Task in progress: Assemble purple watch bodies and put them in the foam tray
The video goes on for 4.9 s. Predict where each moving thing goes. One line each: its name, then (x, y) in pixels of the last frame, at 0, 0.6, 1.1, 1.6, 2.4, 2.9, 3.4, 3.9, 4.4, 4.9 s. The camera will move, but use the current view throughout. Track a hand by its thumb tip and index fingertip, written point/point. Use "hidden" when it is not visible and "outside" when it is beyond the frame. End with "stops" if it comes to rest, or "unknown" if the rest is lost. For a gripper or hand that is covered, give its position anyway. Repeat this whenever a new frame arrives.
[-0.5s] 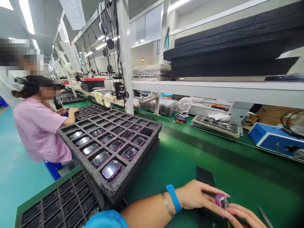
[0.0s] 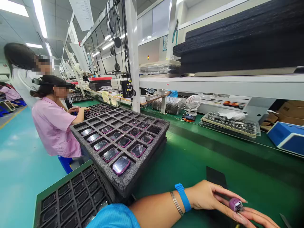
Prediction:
purple watch body with yellow-edged battery: (236, 205) (233, 203) (237, 202) (235, 205) (236, 203) (235, 208) (232, 218) (211, 190) (211, 194) (220, 205)
left hand: (246, 223)/(244, 200) (245, 222)/(242, 199) (244, 215)/(241, 195) (240, 210)/(237, 194) (244, 215)/(238, 196) (235, 208)/(235, 196) (240, 216)/(241, 212) (214, 189)/(217, 186) (219, 194)/(219, 191) (234, 208)/(233, 204)

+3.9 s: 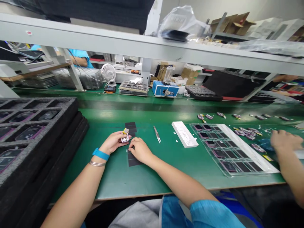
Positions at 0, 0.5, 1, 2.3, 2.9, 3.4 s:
purple watch body with yellow-edged battery: (125, 138) (125, 140) (129, 143) (132, 143) (131, 138) (133, 139)
left hand: (127, 136)/(128, 133) (129, 137)/(129, 135) (135, 139)/(136, 137) (137, 144)/(137, 139) (133, 138)/(135, 133) (136, 140)/(139, 134)
right hand: (129, 149)/(128, 149) (130, 148)/(130, 149) (132, 143)/(136, 140) (135, 137)/(134, 137) (133, 141)/(131, 140) (133, 143)/(132, 134)

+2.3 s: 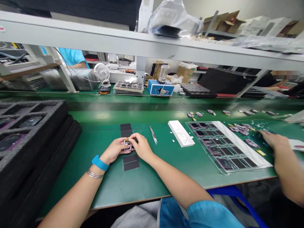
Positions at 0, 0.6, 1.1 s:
left hand: (132, 146)/(133, 141) (128, 141)/(130, 135) (131, 143)/(134, 136)
right hand: (130, 139)/(129, 140) (128, 144)/(126, 142) (127, 146)/(127, 136)

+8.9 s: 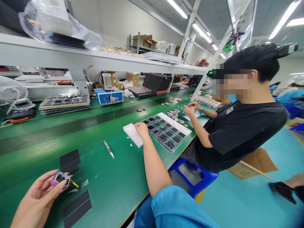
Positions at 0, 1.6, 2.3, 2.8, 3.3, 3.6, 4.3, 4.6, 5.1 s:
purple watch body with yellow-edged battery: (61, 180) hidden (56, 184) (59, 188) (70, 190) (72, 188) (73, 186) (73, 187) (73, 191)
right hand: (139, 121)/(135, 121) (77, 179)/(76, 168) (64, 185)/(64, 179) (71, 177)/(73, 168) (73, 178)/(63, 176) (76, 173)/(70, 168) (90, 184)/(89, 184) (88, 184)/(88, 186) (78, 187)/(81, 184)

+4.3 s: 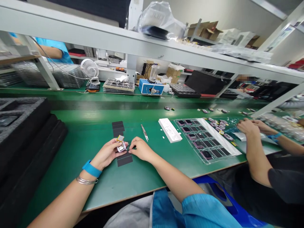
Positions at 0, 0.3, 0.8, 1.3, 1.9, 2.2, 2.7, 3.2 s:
left hand: (122, 144)/(123, 141) (123, 144)/(123, 141) (127, 144)/(125, 144) (128, 145)/(125, 145) (128, 147)/(129, 141) (128, 147)/(128, 142) (128, 145)/(130, 139) (130, 148)/(134, 143)
right hand: (129, 151)/(129, 151) (129, 150)/(129, 151) (126, 148)/(128, 147) (125, 149)/(128, 145) (128, 140)/(128, 141) (126, 144)/(125, 143) (126, 149)/(126, 139) (125, 155)/(123, 141)

